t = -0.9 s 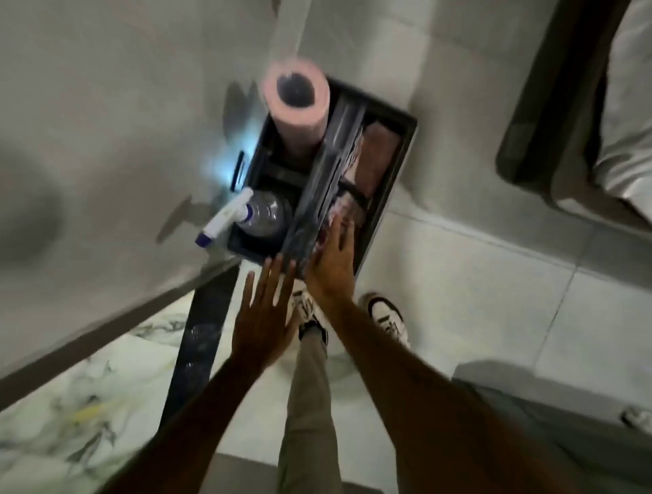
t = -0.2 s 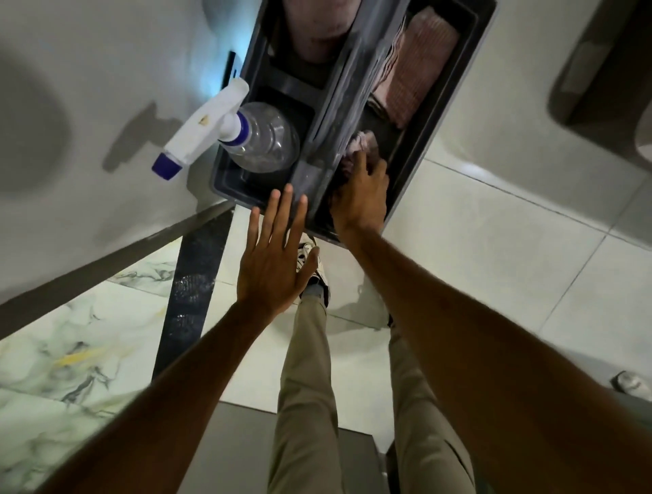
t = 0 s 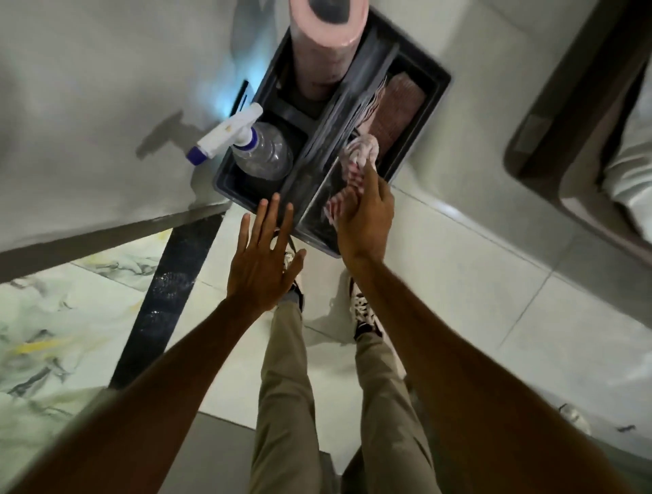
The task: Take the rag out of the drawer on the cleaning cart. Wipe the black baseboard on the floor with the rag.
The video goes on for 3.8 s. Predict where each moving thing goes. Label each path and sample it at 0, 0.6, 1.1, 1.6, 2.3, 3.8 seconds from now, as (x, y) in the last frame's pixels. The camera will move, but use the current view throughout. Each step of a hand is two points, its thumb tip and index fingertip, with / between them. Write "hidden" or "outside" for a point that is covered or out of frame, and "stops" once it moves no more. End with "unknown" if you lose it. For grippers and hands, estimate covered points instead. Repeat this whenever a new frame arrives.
red and white checkered rag: (352, 175) (237, 343) (146, 378) (186, 266) (187, 276) (149, 340)
left hand: (303, 246)/(284, 204) (252, 375)/(208, 348) (171, 448)/(144, 428) (216, 329)/(197, 322) (213, 328)/(192, 322) (203, 345)/(182, 350)
right hand: (343, 197)/(368, 165) (246, 365)/(247, 318) (142, 389)/(146, 364) (191, 276)/(179, 260) (196, 288)/(185, 278) (165, 344)/(147, 340)

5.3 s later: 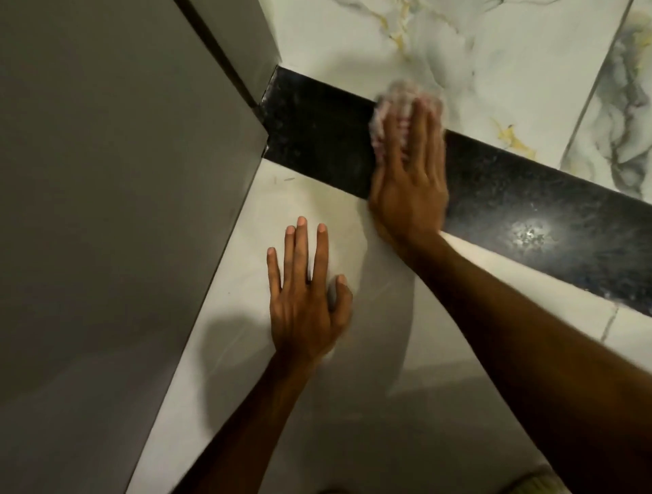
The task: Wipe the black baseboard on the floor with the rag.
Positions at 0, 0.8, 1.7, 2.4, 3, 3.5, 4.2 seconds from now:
red and white checkered rag: (405, 120) (354, 167) outside outside outside outside hidden
left hand: (337, 271)/(314, 227) (346, 279)/(314, 239) (537, 352)/(556, 300) (573, 367)/(605, 317) (580, 370)/(611, 317) (546, 370)/(574, 321) unknown
right hand: (382, 156)/(398, 109) (352, 215)/(346, 166) (643, 266)/outside outside outside outside unknown

